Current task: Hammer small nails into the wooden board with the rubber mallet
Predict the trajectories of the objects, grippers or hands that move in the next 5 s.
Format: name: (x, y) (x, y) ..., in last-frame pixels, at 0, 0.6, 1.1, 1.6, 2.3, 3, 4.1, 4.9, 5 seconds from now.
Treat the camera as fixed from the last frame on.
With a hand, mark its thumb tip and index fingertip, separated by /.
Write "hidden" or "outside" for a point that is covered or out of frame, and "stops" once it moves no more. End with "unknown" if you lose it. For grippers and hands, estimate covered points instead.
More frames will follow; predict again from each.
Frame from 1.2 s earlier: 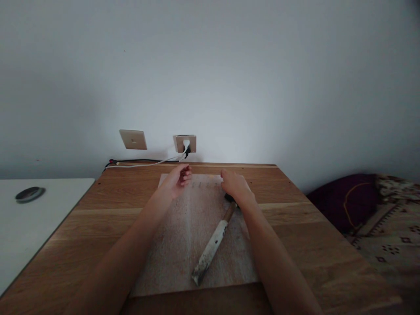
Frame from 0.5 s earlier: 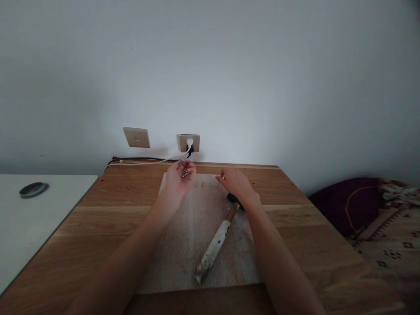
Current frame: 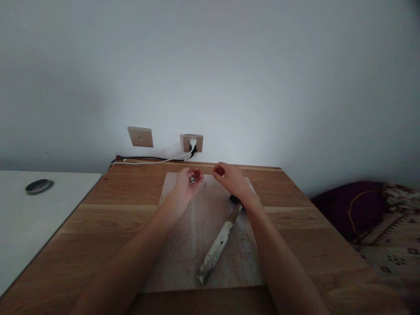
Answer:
bunch of small metal nails: (192, 179) (187, 172) (183, 172) (185, 177) (184, 174) (181, 177) (185, 174) (199, 189) (201, 191)
left hand: (193, 170)/(194, 167) (182, 161)/(184, 157) (181, 162)/(183, 156) (185, 167)/(186, 163) (183, 165)/(184, 159) (180, 168)/(182, 160) (190, 166)/(191, 160) (207, 198)/(205, 204) (207, 203)/(205, 208)
right hand: (216, 174)/(213, 174) (215, 182)/(214, 184) (206, 171)/(206, 168) (210, 183)/(206, 185) (203, 170)/(199, 169) (203, 183)/(196, 184) (208, 165)/(207, 154) (226, 156)/(225, 149) (226, 156)/(225, 149)

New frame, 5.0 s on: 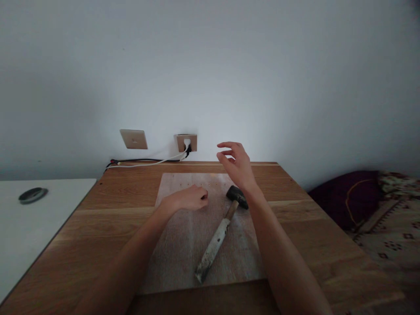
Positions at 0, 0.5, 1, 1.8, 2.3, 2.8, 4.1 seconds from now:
bunch of small metal nails: (196, 190) (205, 200) stops
pale square wooden board: (202, 219) (202, 219) (202, 219) (202, 219) (202, 219) (202, 219) (146, 215)
left hand: (204, 201)/(202, 207) (201, 203)/(204, 208) (201, 203)/(206, 207) (202, 204)/(209, 203) (202, 198)/(212, 194) (215, 240)/(220, 235) (69, 292)/(76, 263)
right hand: (218, 153)/(217, 147) (216, 155)/(215, 149) (214, 157)/(213, 150) (214, 158)/(212, 151) (215, 156)/(214, 150) (237, 183)/(234, 172) (200, 268)/(195, 237)

